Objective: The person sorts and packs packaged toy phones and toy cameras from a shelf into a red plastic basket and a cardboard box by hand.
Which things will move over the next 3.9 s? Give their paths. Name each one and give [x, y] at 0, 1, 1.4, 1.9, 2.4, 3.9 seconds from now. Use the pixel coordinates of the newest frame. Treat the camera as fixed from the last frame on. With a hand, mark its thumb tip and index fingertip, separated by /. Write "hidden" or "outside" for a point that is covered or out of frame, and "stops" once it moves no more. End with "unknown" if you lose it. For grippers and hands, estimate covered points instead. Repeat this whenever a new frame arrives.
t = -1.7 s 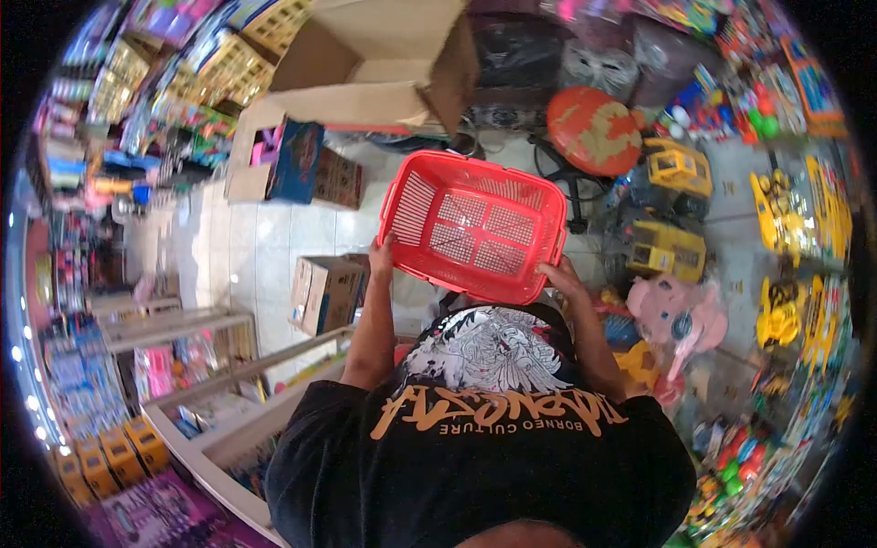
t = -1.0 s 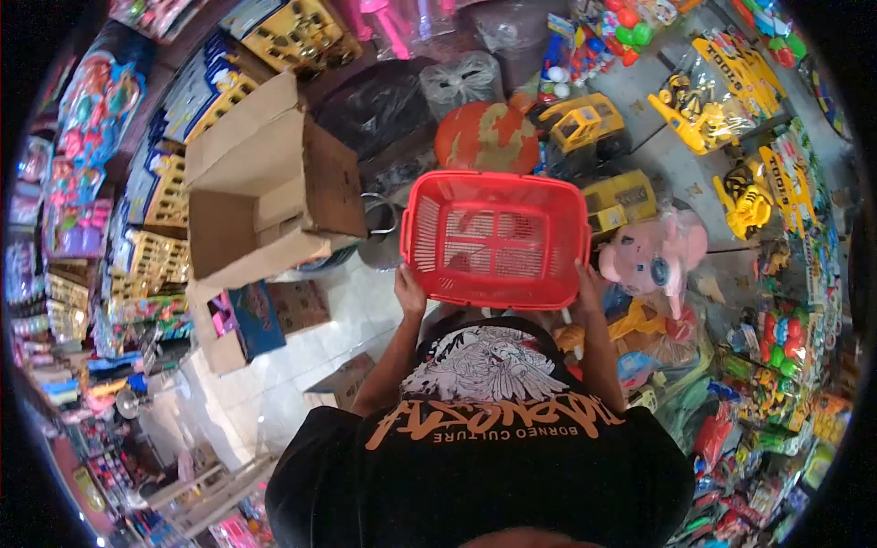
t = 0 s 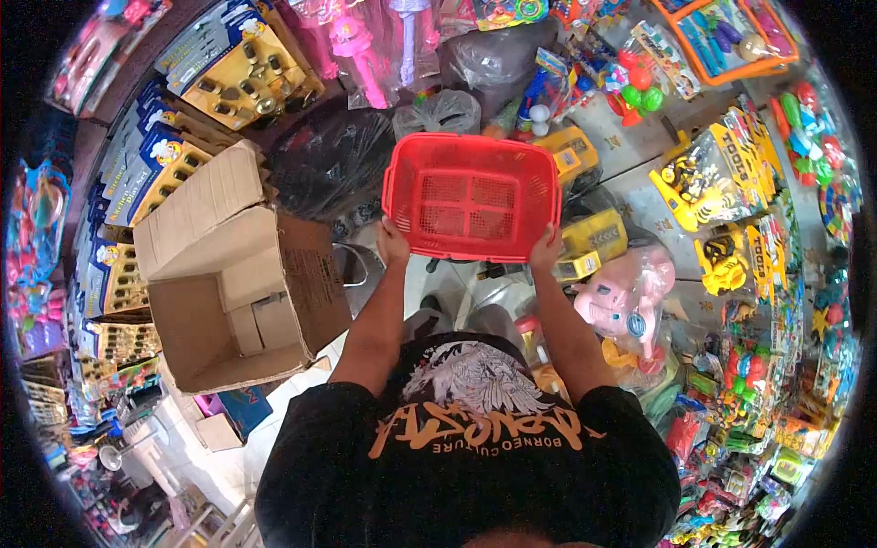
empty brown cardboard box: [240, 281] [240, 281] [240, 281] [240, 281] [241, 278] [336, 447]
left hand: [386, 216]/[388, 221] [404, 297]/[396, 293] [427, 428]/[423, 427] [369, 396]/[363, 393] [231, 355]/[224, 369] [349, 521]/[336, 521]
right hand: [550, 226]/[552, 227] [543, 283]/[537, 279] [522, 344]/[517, 341] [424, 295]/[423, 288] [275, 277]/[287, 241] [340, 418]/[330, 403]

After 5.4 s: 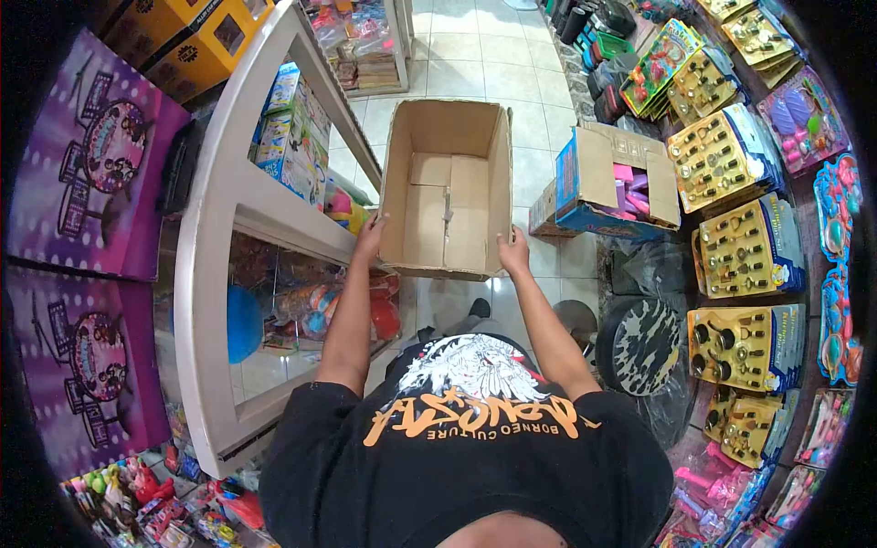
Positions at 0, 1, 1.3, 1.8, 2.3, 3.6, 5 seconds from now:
left hand: [389, 215]/[386, 210] [399, 326]/[409, 337] [453, 337]/[448, 340] [543, 313]/[534, 310] [553, 247]/[549, 255] [583, 159]/[575, 166] [579, 147]/[571, 153]
right hand: [500, 234]/[512, 224] [516, 366]/[517, 370] [535, 371]/[535, 372] [568, 342]/[559, 341] [588, 305]/[580, 306] [659, 202]/[661, 205] [661, 212]/[661, 215]

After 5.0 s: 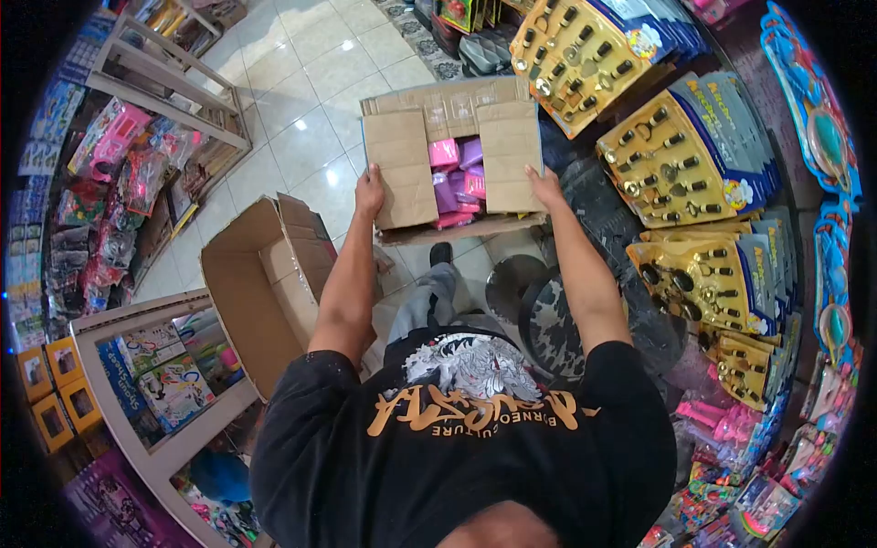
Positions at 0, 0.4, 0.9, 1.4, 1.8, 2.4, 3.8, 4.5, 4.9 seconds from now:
blue-sided cardboard box of toys: [452, 162] [480, 158] [588, 293] [613, 344] [605, 340] [608, 334] [618, 381] [612, 362] [612, 341]
left hand: [374, 164]/[376, 168] [381, 146]/[388, 152] [533, 223]/[521, 222] [615, 278]/[598, 270] [604, 270]/[588, 267] [614, 286]/[598, 262] [586, 477]/[610, 466] [578, 374]/[607, 350] [555, 328]/[600, 292]
right hand: [526, 167]/[534, 163] [570, 179]/[570, 175] [650, 369]/[648, 359] [626, 415]/[625, 412] [630, 414]/[627, 408] [623, 405]/[625, 403] [596, 456]/[608, 450] [612, 449]/[618, 445] [576, 340]/[612, 330]

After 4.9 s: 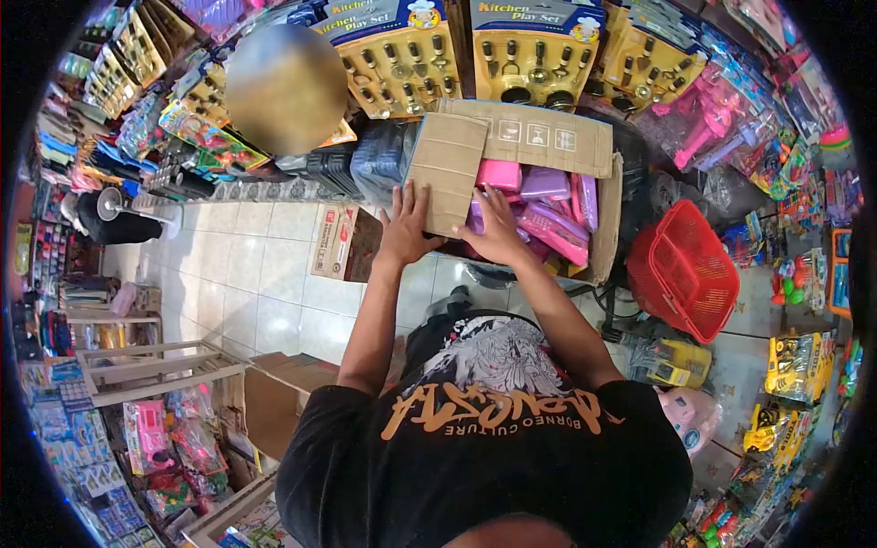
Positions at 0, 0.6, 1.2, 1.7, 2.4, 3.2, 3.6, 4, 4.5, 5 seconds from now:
packaged purple toy phone: [476, 215] [476, 215] [476, 215] [464, 207] [471, 211] [457, 187] [451, 175] [432, 174] [415, 178] [425, 177]
packaged pink toy phone: [499, 175] [499, 175] [499, 175] [499, 175] [499, 175] [499, 175] [499, 175] [499, 175] [498, 150] [525, 144]
left hand: [440, 242]/[426, 185] [357, 209]/[372, 201] [372, 189]/[353, 179] [463, 202]/[449, 174] [473, 221]/[468, 191] [449, 183]/[443, 176] [433, 176]/[437, 165] [413, 175]/[426, 168] [395, 180]/[405, 180] [405, 174]/[415, 178]
right hand: [458, 229]/[478, 190] [500, 202]/[515, 181] [551, 164]/[545, 133] [576, 77]/[583, 62] [488, 207]/[486, 175] [487, 213]/[501, 207] [439, 224]/[470, 176] [443, 201]/[450, 177] [470, 184]/[498, 146] [529, 166]/[544, 146]

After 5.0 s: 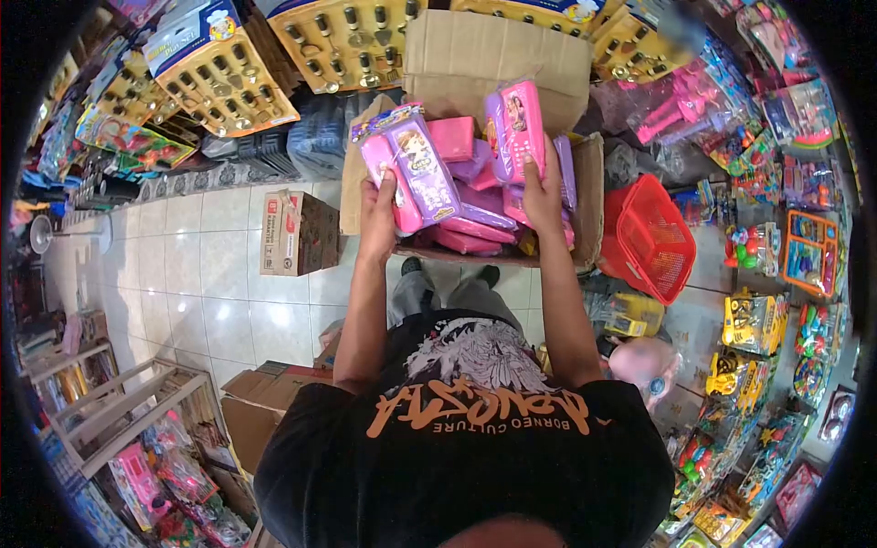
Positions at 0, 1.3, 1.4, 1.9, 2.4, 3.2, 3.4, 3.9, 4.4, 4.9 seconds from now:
packaged purple toy phone: [408, 173] [540, 238] [517, 233] [426, 185] [423, 177] [631, 243] [664, 258] [673, 297] [687, 263] hidden
packaged pink toy phone: [517, 132] [584, 252] [561, 244] [460, 178] [449, 165] [659, 247] [684, 275] [691, 316] [702, 276] hidden
packaged purple toy phone: [523, 157] [523, 157] [523, 157] [521, 154] [540, 146] [667, 250] [666, 279] [665, 318] [679, 284] [648, 255]
left hand: [385, 171]/[393, 171] [557, 262]/[531, 227] [530, 256]/[507, 222] [436, 189]/[423, 182] [432, 179]/[420, 172] [646, 253]/[630, 229] [665, 286]/[653, 262] [679, 330]/[669, 288] [691, 282]/[682, 252] [669, 243]/[657, 249]
right hand: [526, 159]/[539, 135] [600, 266]/[589, 244] [595, 253]/[587, 232] [504, 174]/[521, 154] [546, 163]/[552, 146] [697, 297]/[690, 274] [694, 320]/[691, 301] [684, 340]/[685, 332] [700, 299]/[701, 294] [669, 257]/[668, 260]

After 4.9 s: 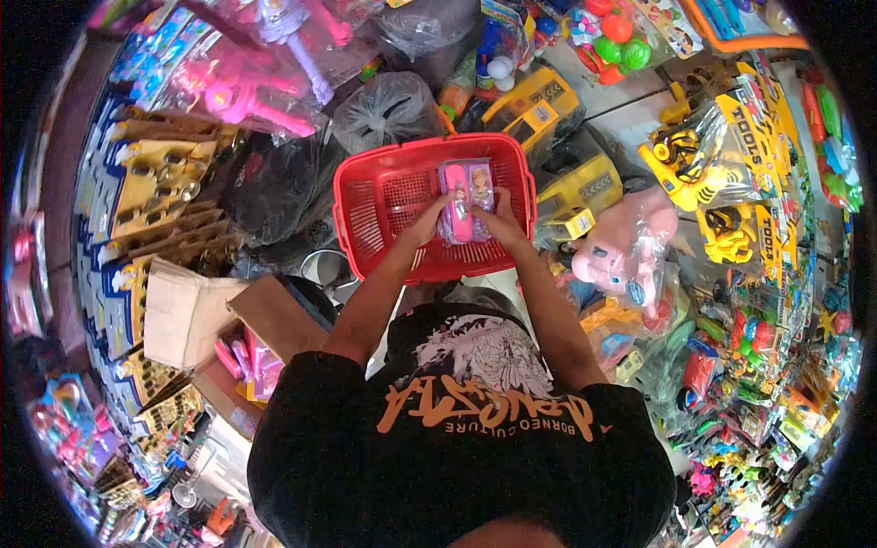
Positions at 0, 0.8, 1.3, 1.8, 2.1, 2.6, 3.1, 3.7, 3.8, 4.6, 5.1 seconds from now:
packaged pink toy phone: [280, 371] [280, 371] [280, 371] [280, 371] [280, 371] [280, 371] [280, 371] [280, 371] [280, 371] [277, 376] [250, 428]
left hand: [453, 191]/[463, 193] [457, 191]/[464, 185] [452, 186]/[471, 183] [460, 205]/[460, 196] [474, 285]/[472, 273] [454, 358]/[451, 350] [416, 383]/[412, 379] [333, 404]/[335, 389] [319, 425]/[322, 407] [275, 391]/[260, 376] [227, 430]/[238, 411]
right hand: [469, 206]/[490, 189] [477, 204]/[496, 197] [472, 213]/[502, 187] [488, 236]/[505, 211] [506, 303]/[506, 294] [490, 339]/[484, 333] [483, 346]/[482, 342] [384, 376]/[380, 368] [358, 388]/[359, 380] [294, 381]/[274, 366] [260, 431]/[244, 429]

